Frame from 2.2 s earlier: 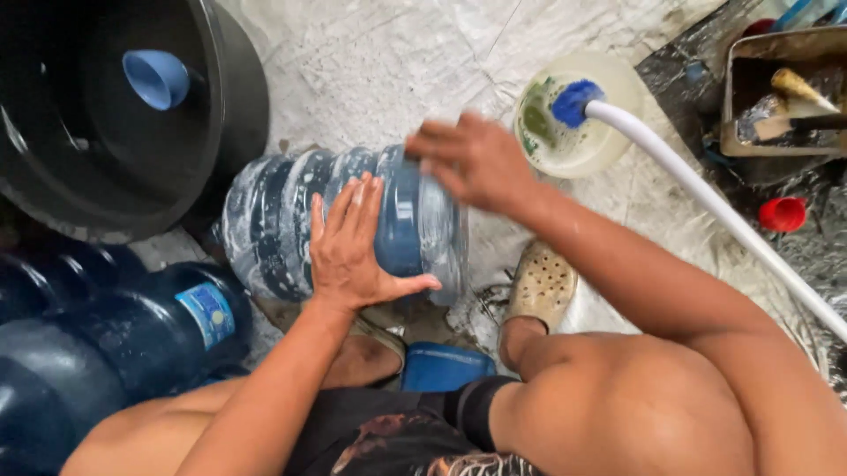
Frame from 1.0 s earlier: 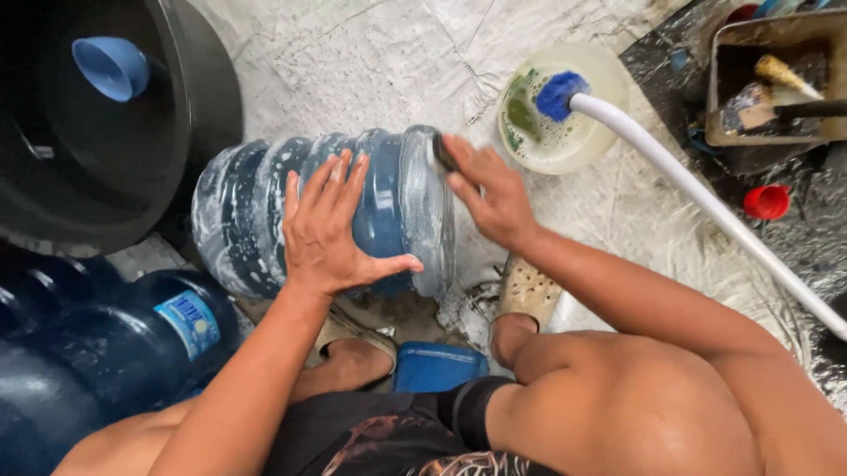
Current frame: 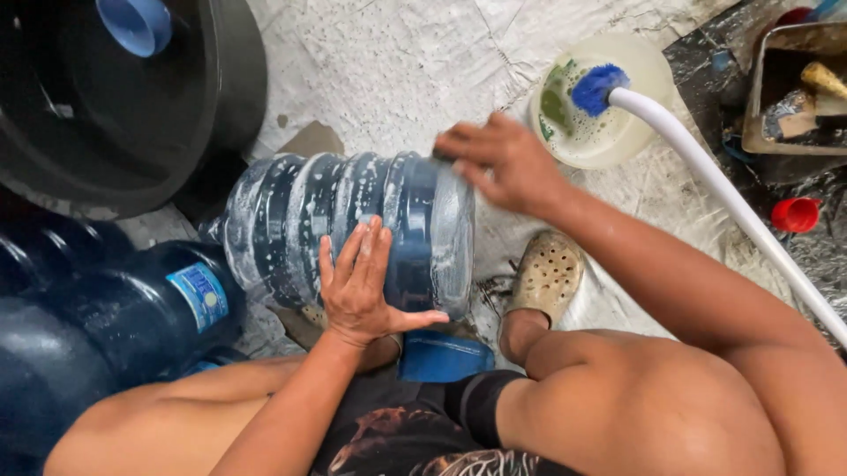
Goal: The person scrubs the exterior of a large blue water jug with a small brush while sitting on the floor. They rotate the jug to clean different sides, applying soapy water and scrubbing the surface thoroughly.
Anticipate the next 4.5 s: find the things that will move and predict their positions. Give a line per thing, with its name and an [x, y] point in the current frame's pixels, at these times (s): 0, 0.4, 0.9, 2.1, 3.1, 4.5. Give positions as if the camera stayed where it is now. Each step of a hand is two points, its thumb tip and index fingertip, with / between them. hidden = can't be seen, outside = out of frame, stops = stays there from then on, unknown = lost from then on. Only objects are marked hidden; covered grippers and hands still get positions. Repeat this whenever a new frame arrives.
large blue water jug with red Vit label: [347, 231] [347, 234] [360, 233] [408, 208] [400, 206] [349, 227]
small black scrub brush: [446, 153] [445, 152] [441, 188] [483, 164] [477, 153] [416, 239]
left hand: [452, 314]/[389, 229] [450, 318]/[386, 234] [450, 319]/[390, 236] [464, 283]/[396, 194] [455, 277]/[400, 201] [443, 295]/[403, 253]
right hand: [454, 168]/[432, 142] [456, 162]/[434, 146] [446, 204]/[427, 184] [484, 199]/[477, 157] [482, 169]/[480, 139] [446, 255]/[410, 256]

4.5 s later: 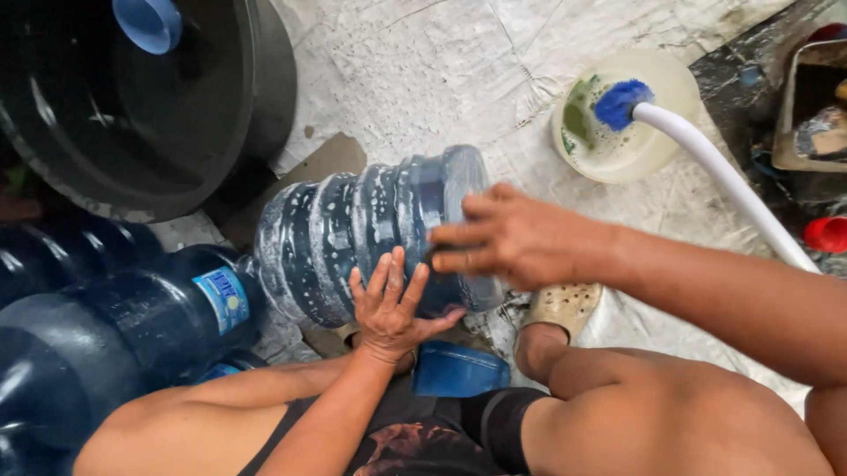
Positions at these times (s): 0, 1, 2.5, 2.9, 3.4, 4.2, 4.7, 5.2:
large blue water jug with red Vit label: [373, 238] [364, 251] [371, 286] [372, 284] [376, 279] [374, 180] [371, 204] [355, 201]
small black scrub brush: [439, 251] [438, 177] [473, 201] [480, 200] [500, 193] [538, 113] [457, 223] [470, 192]
left hand: [462, 309]/[425, 266] [453, 316]/[430, 277] [454, 347]/[416, 286] [450, 345]/[416, 286] [398, 329]/[324, 272] [229, 208]/[237, 201] [424, 199]/[387, 147] [414, 191]/[407, 148]
right hand: [468, 269]/[433, 269] [450, 190]/[423, 183] [483, 207]/[466, 195] [490, 206]/[474, 192] [505, 188]/[499, 183] [539, 122]/[538, 96] [476, 243]/[455, 211] [461, 204]/[456, 171]

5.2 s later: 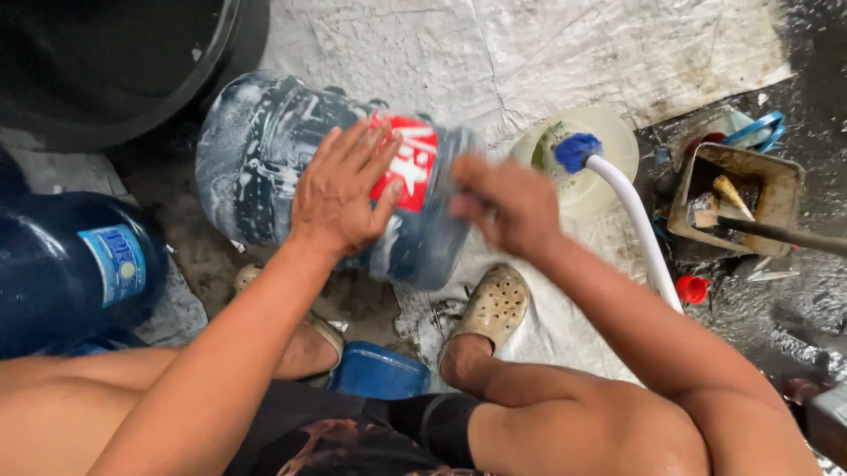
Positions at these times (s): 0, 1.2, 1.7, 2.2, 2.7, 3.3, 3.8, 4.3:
large blue water jug with red Vit label: [337, 178] [348, 190] [346, 187] [347, 193] [354, 193] [349, 195] [347, 201] [339, 216]
small black scrub brush: [459, 193] hidden hidden [478, 176] hidden hidden [462, 177] [470, 212]
left hand: [403, 181]/[402, 137] [392, 218]/[397, 171] [390, 213]/[395, 167] [391, 216]/[397, 170] [387, 229]/[395, 181] [385, 238]/[391, 190] [375, 252]/[385, 203] [369, 246]/[378, 203]
right hand: [447, 203]/[451, 170] [440, 252]/[423, 246] [435, 283]/[403, 267] [488, 205]/[473, 172] [472, 230]/[459, 195] [465, 195]/[448, 160] [468, 197]/[449, 166] [483, 226]/[452, 213]

